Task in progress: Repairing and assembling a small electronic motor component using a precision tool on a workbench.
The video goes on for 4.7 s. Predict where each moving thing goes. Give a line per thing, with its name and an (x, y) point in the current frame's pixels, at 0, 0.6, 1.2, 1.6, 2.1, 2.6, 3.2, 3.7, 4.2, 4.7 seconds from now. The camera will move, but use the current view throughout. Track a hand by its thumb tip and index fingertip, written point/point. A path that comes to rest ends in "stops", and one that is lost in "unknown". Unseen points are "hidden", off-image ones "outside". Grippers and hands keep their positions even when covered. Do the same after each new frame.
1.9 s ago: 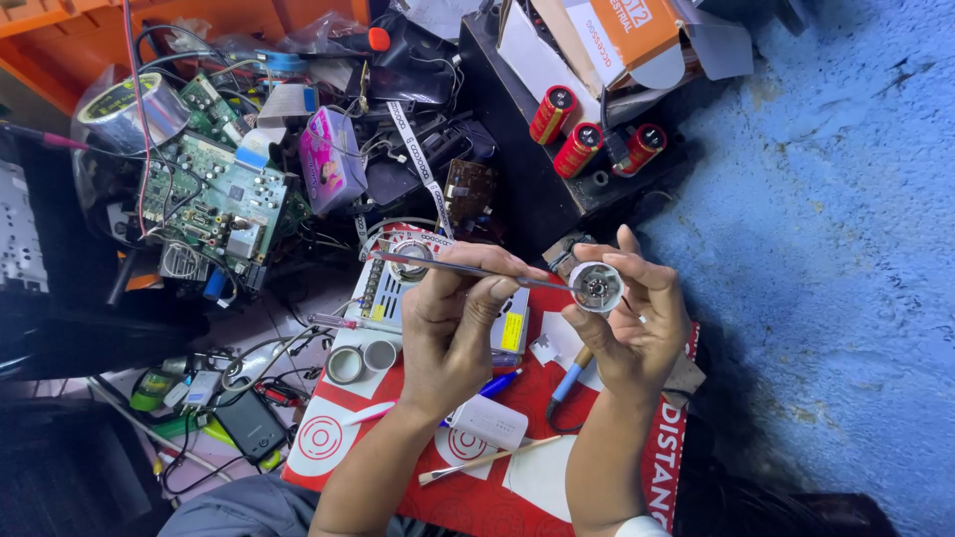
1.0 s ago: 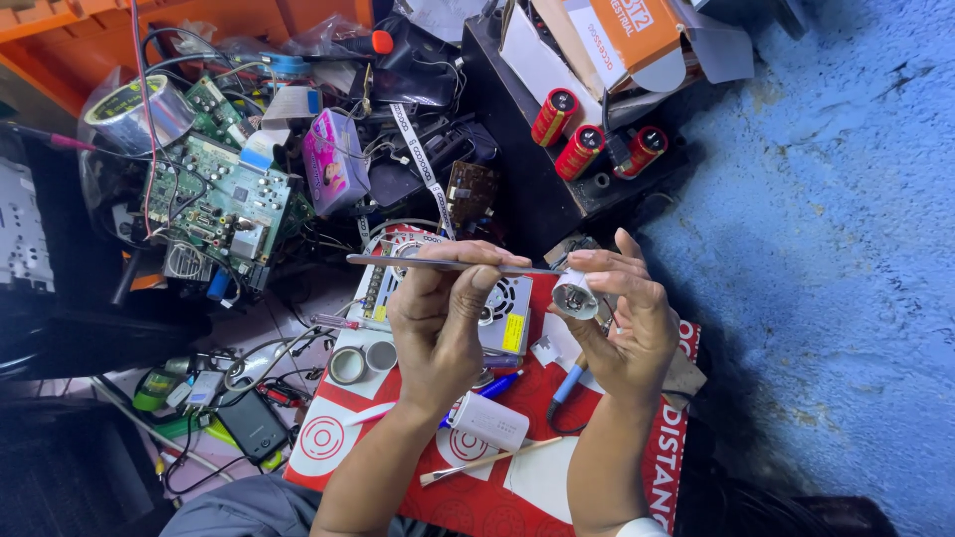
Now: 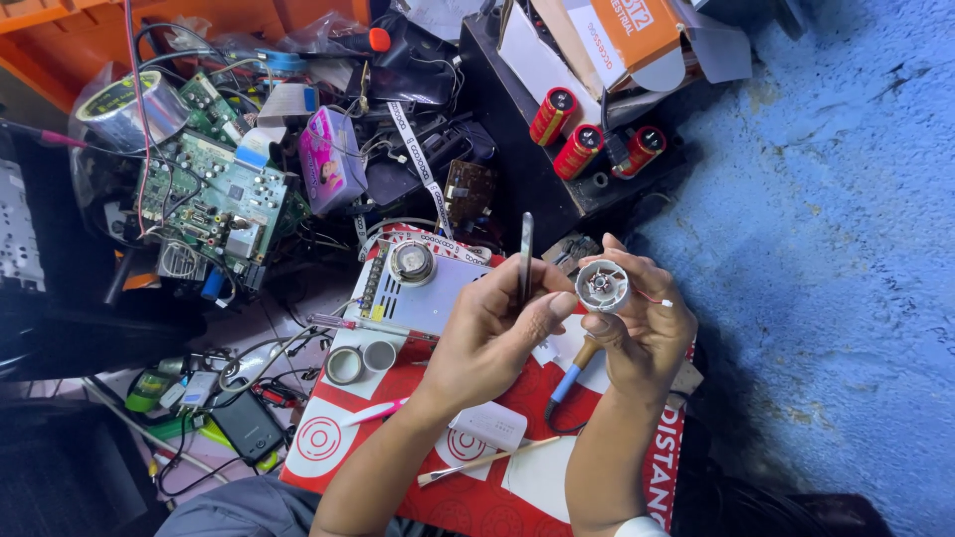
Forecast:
white cylindrical motor housing with wire: (601, 285) (603, 292) (598, 293) (598, 295) (593, 288) (597, 291) (590, 290) (575, 295) (580, 295) (598, 302)
metal tweezers: (525, 261) (519, 274) (518, 284) (515, 290) (522, 297) (518, 277) (520, 276) (529, 296) (520, 284) (523, 289)
left hand: (569, 300)/(574, 288) (558, 298)/(564, 307) (553, 305)/(559, 314) (550, 304)/(555, 316) (555, 309)/(558, 320) (552, 302)/(559, 300) (561, 292)/(561, 297) (552, 291)/(556, 293) (544, 283)/(549, 295) (558, 303)/(561, 310)
right hand: (581, 318)/(614, 259) (610, 331)/(601, 259) (608, 328)/(599, 264) (596, 335)/(611, 270) (577, 322)/(606, 267) (568, 309)/(620, 274) (570, 300)/(613, 287) (557, 304)/(588, 293) (586, 327)/(581, 269) (626, 323)/(587, 275)

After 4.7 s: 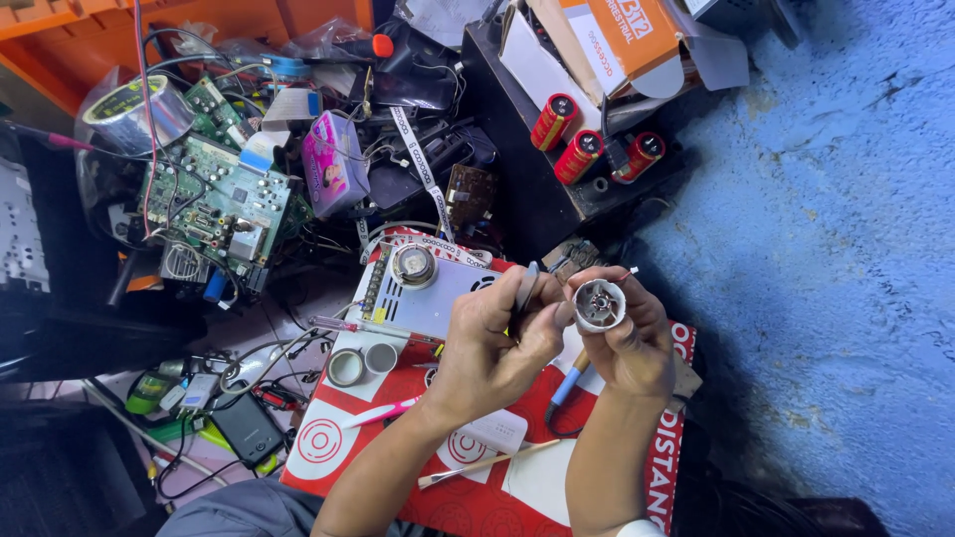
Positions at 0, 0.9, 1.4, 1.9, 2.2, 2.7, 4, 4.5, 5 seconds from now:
metal tweezers: (525, 291) (521, 284) (523, 284) (522, 286) (493, 251) (445, 266) (476, 270) (478, 274) (481, 278)
left hand: (560, 305)/(563, 312) (559, 301)/(564, 307) (563, 299)/(566, 309) (558, 304)/(561, 311) (532, 268)/(536, 262) (479, 275)/(489, 250) (515, 281)/(526, 272) stops
right hand: (627, 325)/(587, 278) (614, 345)/(598, 283) (610, 350)/(598, 286) (612, 348)/(601, 281) (600, 338)/(599, 276) (601, 328)/(601, 272) (602, 327)/(593, 265) (603, 326)/(591, 266) (603, 310)/(586, 260)

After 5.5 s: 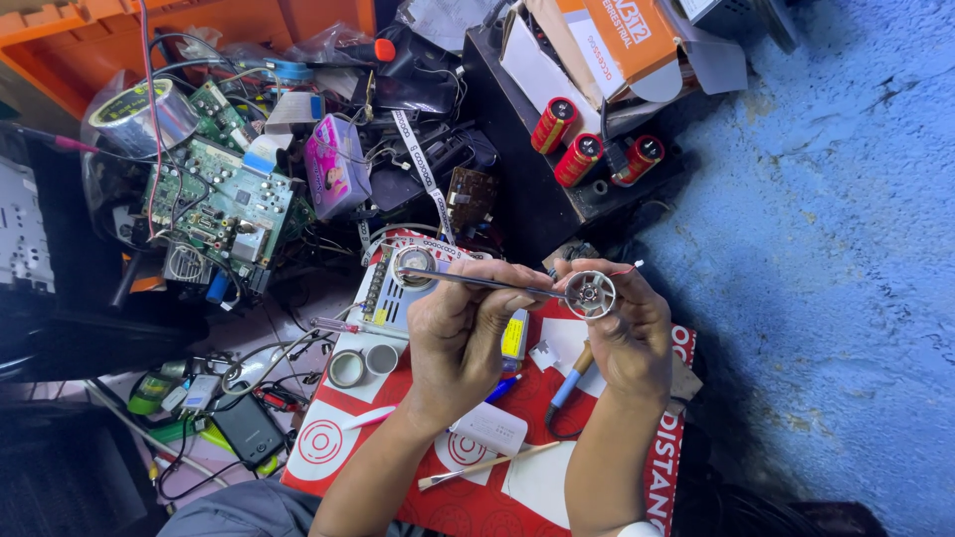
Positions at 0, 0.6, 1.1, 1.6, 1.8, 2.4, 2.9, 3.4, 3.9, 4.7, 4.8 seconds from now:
white cylindrical motor housing with wire: (589, 294) (585, 293) (587, 291) (585, 289) (585, 289) (583, 288) (580, 289) (571, 292) (570, 294) (591, 292) (601, 288)
metal tweezers: (480, 280) (477, 278) (475, 267) (474, 257) (474, 255) (476, 249) (478, 253) (476, 259) (475, 267) (446, 266) (449, 269)
left hand: (511, 289)/(522, 285) (514, 289)/(528, 286) (511, 277)/(525, 269) (512, 268)/(520, 259) (512, 268)/(518, 259) (508, 259)/(517, 252) (514, 266)/(519, 260) (516, 269)/(522, 264) (511, 273)/(520, 269) (478, 267)/(488, 261) (481, 272)/(485, 263)
right hand: (607, 321)/(583, 265) (600, 323)/(585, 263) (598, 319)/(590, 259) (595, 318)/(590, 259) (596, 319)/(590, 260) (591, 316)/(589, 259) (585, 316)/(587, 259) (566, 318)/(576, 263) (564, 317)/(577, 267) (589, 317)/(599, 264) (602, 314)/(603, 262)

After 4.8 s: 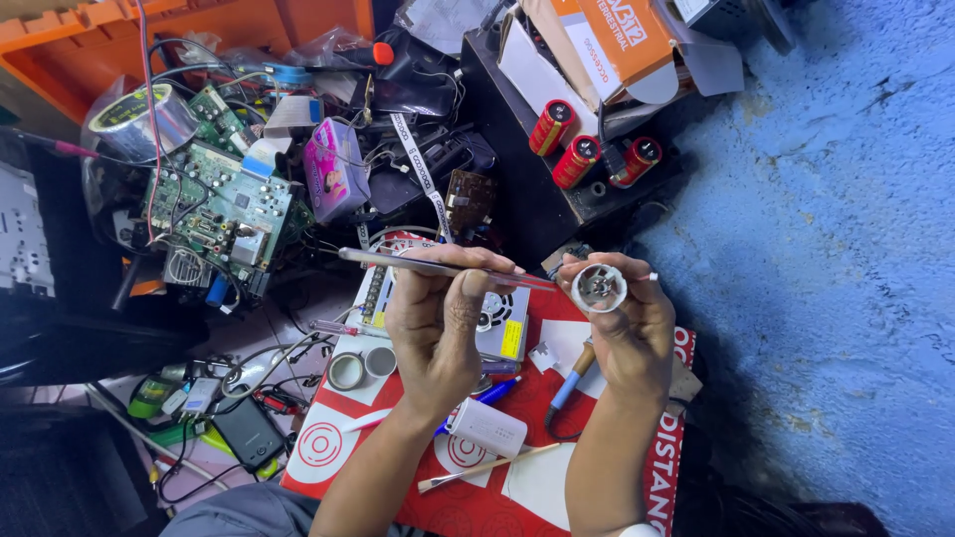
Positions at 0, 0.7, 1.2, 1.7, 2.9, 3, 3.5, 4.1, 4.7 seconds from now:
metal tweezers: (445, 270) (519, 276) (523, 276) (522, 288) (462, 305) (461, 306) (489, 285) (494, 288) (487, 286)
left hand: (477, 273)/(481, 264) (568, 293)/(571, 272) (557, 295)/(559, 304) (560, 309)/(560, 319) (486, 293)/(517, 242) (507, 298)/(526, 261) (534, 290)/(523, 275) (550, 297)/(535, 279) (544, 293)/(531, 280)
right hand: (599, 314)/(600, 262) (613, 320)/(595, 261) (620, 316)/(586, 264) (609, 312)/(589, 256) (604, 303)/(591, 251) (601, 302)/(587, 252) (610, 302)/(587, 249) (610, 302)/(584, 249) (618, 301)/(577, 252)

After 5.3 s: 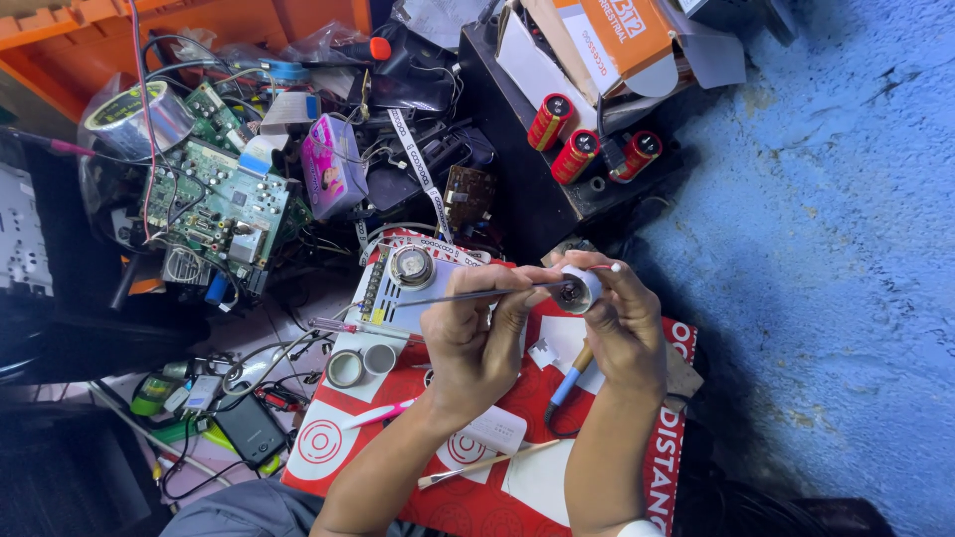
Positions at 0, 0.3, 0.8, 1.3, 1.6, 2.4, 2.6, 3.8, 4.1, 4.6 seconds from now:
white cylindrical motor housing with wire: (576, 289) (578, 290) (579, 289) (591, 282) (592, 287) (586, 288) (585, 285) (601, 277) (606, 277) (615, 274)
metal tweezers: (475, 295) (475, 299) (473, 302) (456, 244) (499, 306) (536, 289) (538, 299) (524, 302) (503, 294) (454, 278)
left hand: (538, 288)/(531, 284) (538, 287)/(531, 285) (531, 292)/(524, 293) (491, 265)/(509, 257) (557, 291)/(554, 274) (548, 293)/(554, 288) (547, 297)/(558, 295) (538, 299)/(547, 304) (522, 289)/(530, 293) (485, 269)/(492, 279)
right hand: (600, 308)/(577, 257) (592, 308)/(582, 262) (583, 304)/(585, 265) (620, 298)/(588, 248) (633, 294)/(583, 250) (622, 295)/(574, 260) (620, 294)/(574, 256) (633, 292)/(594, 248) (642, 297)/(600, 249) (656, 291)/(611, 242)

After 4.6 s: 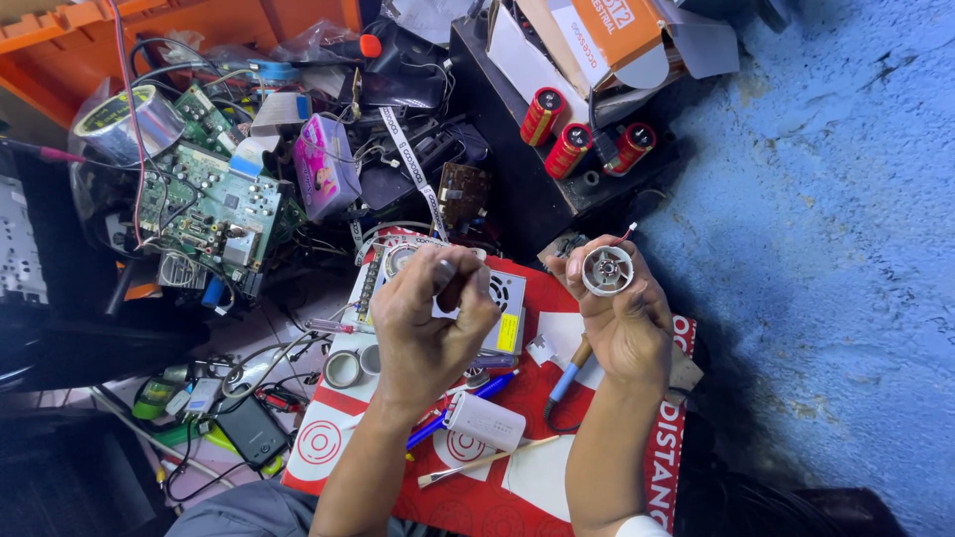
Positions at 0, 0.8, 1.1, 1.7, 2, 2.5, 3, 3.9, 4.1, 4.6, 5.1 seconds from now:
white cylindrical motor housing with wire: (606, 270) (601, 269) (600, 268) (580, 275) (576, 280) (580, 280) stops
metal tweezers: (442, 277) (485, 245) (484, 242) (438, 216) (442, 219) (426, 242) (453, 276) (478, 299) (478, 299) (473, 298) (472, 318)
left hand: (473, 268)/(480, 278) (483, 271)/(488, 256) (482, 266)/(487, 258) (454, 243)/(470, 244) (454, 239)/(476, 252) (469, 255)/(482, 234) (480, 276)/(463, 274) (520, 293)/(512, 289) (525, 292)/(515, 292) (524, 289)/(518, 290) (526, 298)/(518, 296)
right hand: (647, 286)/(602, 237) (635, 287)/(590, 242) (633, 289)/(591, 242) (596, 299)/(593, 248) (582, 306)/(596, 253) (595, 302)/(594, 249) (613, 295)/(583, 244) (592, 303)/(595, 248) (588, 307)/(596, 249) (589, 305)/(593, 250) (595, 298)/(592, 242)

